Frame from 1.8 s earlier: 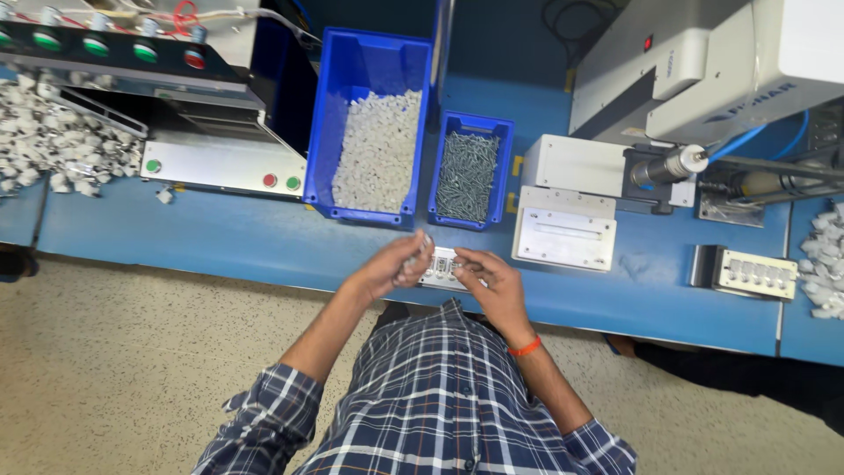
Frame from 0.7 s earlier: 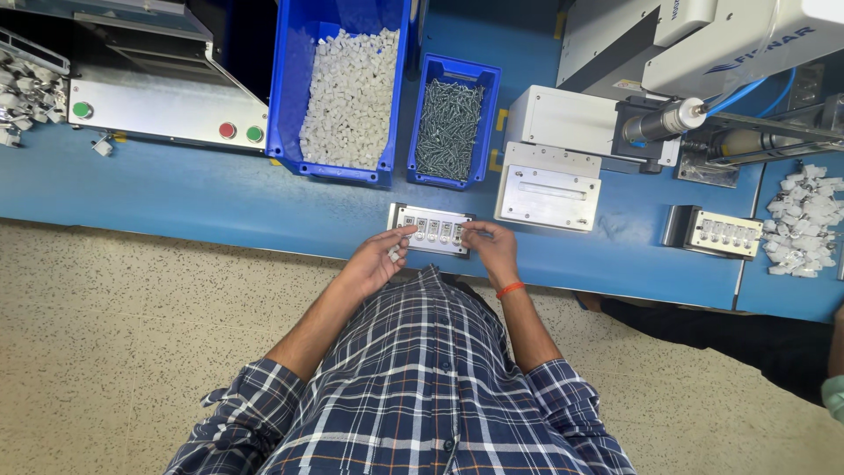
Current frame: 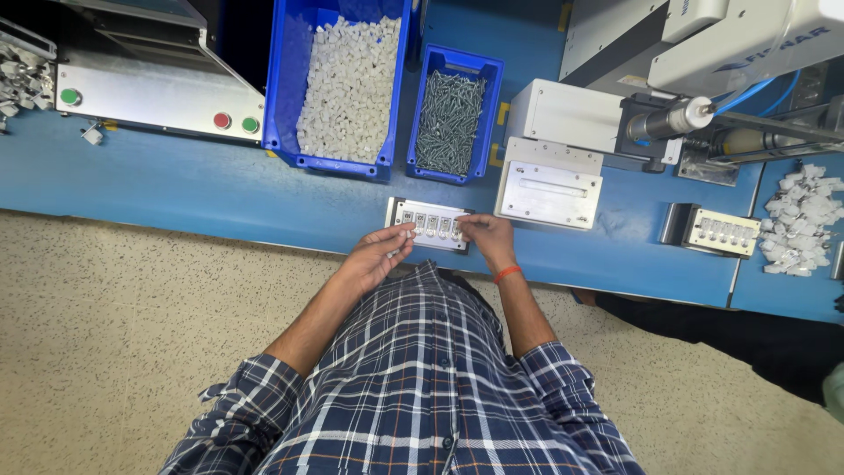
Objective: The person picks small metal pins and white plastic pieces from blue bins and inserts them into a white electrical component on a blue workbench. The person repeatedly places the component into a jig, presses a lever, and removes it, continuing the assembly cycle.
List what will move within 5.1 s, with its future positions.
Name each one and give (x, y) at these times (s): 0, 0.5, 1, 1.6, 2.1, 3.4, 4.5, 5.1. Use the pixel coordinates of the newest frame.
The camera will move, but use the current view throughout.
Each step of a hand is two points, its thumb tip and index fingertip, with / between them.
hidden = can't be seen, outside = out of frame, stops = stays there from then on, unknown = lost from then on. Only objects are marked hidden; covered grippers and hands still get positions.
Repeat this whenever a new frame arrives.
handful of small white plastic pieces: (394, 249) (402, 251) (417, 248) (403, 250) (405, 246) (394, 246) (393, 239) (386, 236)
left hand: (404, 236)/(413, 229) (412, 234)/(421, 228) (428, 235)/(434, 232) (408, 231)/(418, 233) (414, 232)/(425, 228) (404, 227)/(409, 226) (398, 230)/(407, 220) (389, 231)/(402, 211)
right hand: (461, 226)/(461, 222) (463, 224)/(463, 218) (448, 240)/(446, 226) (451, 227)/(454, 221) (448, 227)/(452, 215) (442, 222)/(444, 217) (431, 222)/(432, 216) (428, 221)/(433, 214)

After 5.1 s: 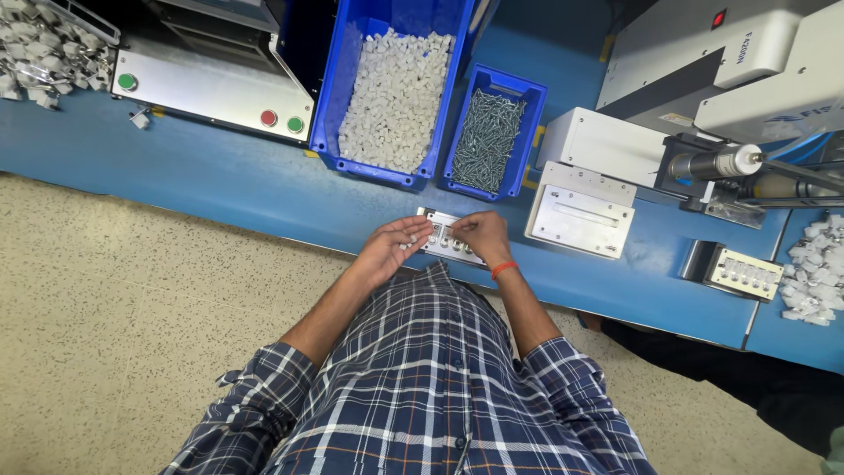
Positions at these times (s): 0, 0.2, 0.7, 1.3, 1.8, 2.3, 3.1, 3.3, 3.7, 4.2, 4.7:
handful of small white plastic pieces: (407, 244) (408, 243) (405, 242) (405, 238) (412, 237) (386, 200) hidden hidden hidden hidden hidden
left hand: (411, 240)/(425, 221) (409, 240)/(425, 220) (404, 241)/(421, 218) (404, 239)/(422, 214) (409, 237)/(429, 211) (391, 191)/(399, 162) (393, 239)/(401, 229) (397, 238)/(406, 229) (408, 238)/(417, 228) (431, 239)/(435, 221) (430, 222)/(432, 215)
right hand: (450, 233)/(455, 227) (450, 232)/(455, 225) (452, 232)/(456, 226) (453, 232)/(457, 226) (436, 231)/(437, 217) (458, 227)/(457, 215) (443, 232)/(443, 226) (442, 230)/(443, 225) (442, 231)/(444, 225) (439, 240)/(446, 226) (479, 254)/(482, 236)

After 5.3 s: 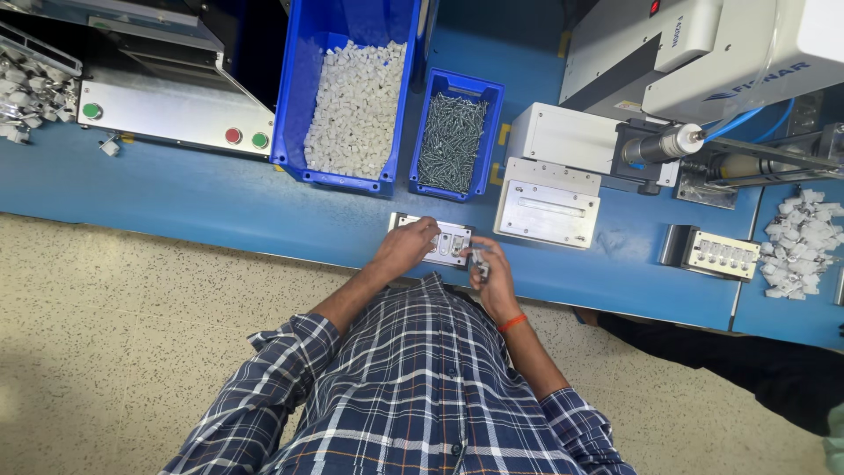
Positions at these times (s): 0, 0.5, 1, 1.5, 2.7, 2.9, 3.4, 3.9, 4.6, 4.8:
white five-slot jig plate: (438, 241) (438, 241) (438, 241) (412, 215) (493, 245) (578, 284) (702, 287) stops
white five-slot jig plate: (723, 255) (723, 255) (723, 255) (723, 255) (723, 255) (723, 255) (723, 255) (700, 246) (577, 196) (548, 184)
bunch of white electrical switch components: (456, 249) (427, 230) (312, 217) (51, 137) hidden hidden hidden hidden hidden hidden
left hand: (434, 247)/(438, 230) (386, 215)/(405, 211) (336, 186)/(355, 181) (35, 139)/(34, 112) (410, 252)/(412, 193) (433, 247)/(433, 181) (398, 241)/(365, 174) (406, 241)/(371, 174) (398, 237)/(372, 175) (401, 235)/(376, 173)
right hand: (480, 250)/(473, 240) (453, 234)/(458, 217) (312, 230)/(298, 199) (386, 226)/(386, 213) (488, 263)/(494, 224) (570, 293)/(578, 262) (699, 286)/(698, 266) (702, 269)/(721, 227) (587, 221)/(604, 173) (552, 209)/(562, 158)

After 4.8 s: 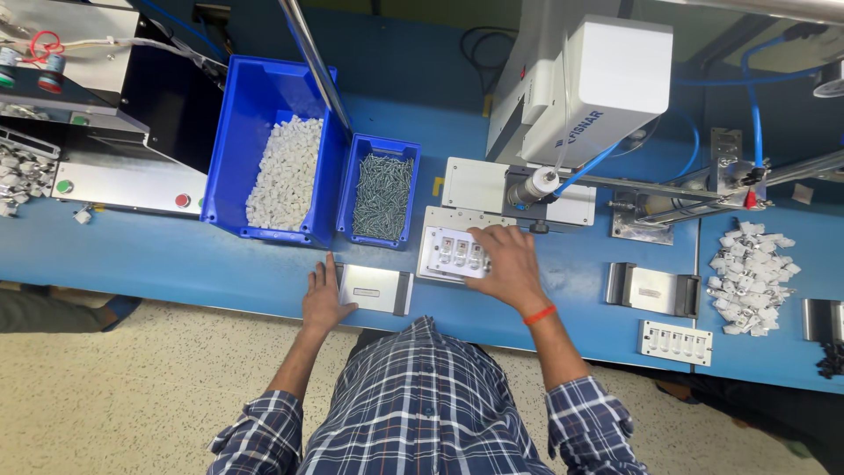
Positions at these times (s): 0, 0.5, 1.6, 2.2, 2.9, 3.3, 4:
white five-slot jig plate: (472, 255) (462, 254) (455, 250) stops
left hand: (356, 308)/(327, 253) (354, 308)/(324, 254) (344, 302)/(314, 256) (387, 227)/(385, 200) (377, 206)/(375, 195) (373, 196)/(379, 193) (369, 202)/(378, 195)
right hand: (471, 280)/(473, 233) (461, 283)/(470, 231) (573, 153)/(580, 132) (465, 320)/(467, 308) (467, 312)/(464, 309) stops

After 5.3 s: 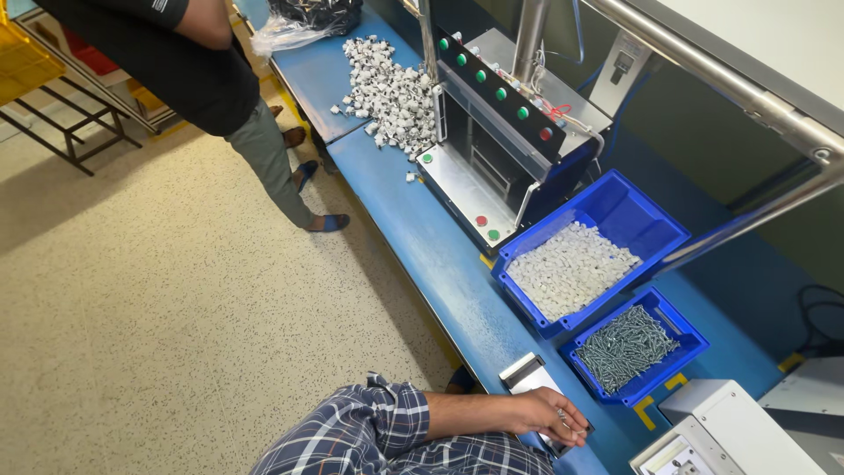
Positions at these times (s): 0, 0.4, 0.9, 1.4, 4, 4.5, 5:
handful of small metal pins: (564, 417) (572, 429) (568, 430) (571, 436) hidden hidden hidden
left hand: (571, 433)/(580, 427) (576, 449)/(586, 441) (572, 450)/(581, 443) (574, 456)/(583, 449) unknown
right hand: (597, 433)/(594, 431) (592, 419)/(589, 416) (590, 417)/(588, 413) (583, 414)/(583, 410) unknown

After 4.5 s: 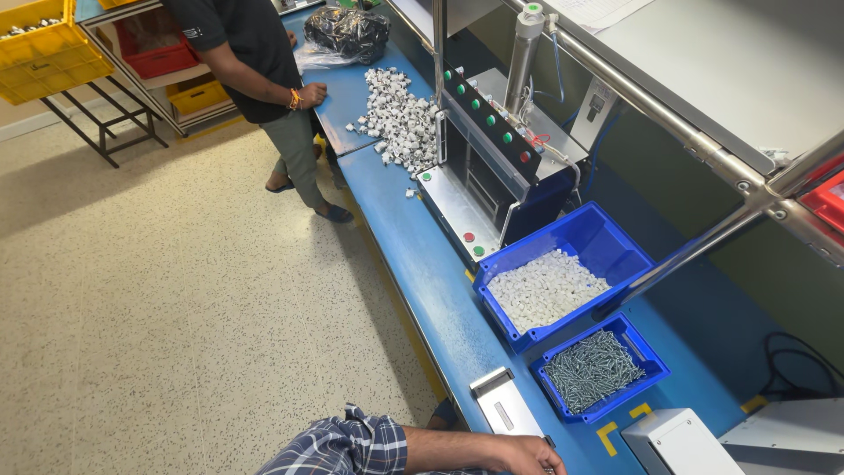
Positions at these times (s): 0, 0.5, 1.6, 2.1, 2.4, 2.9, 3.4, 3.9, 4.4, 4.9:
left hand: outside outside (551, 420)/(540, 431) (555, 422)/(546, 433) unknown

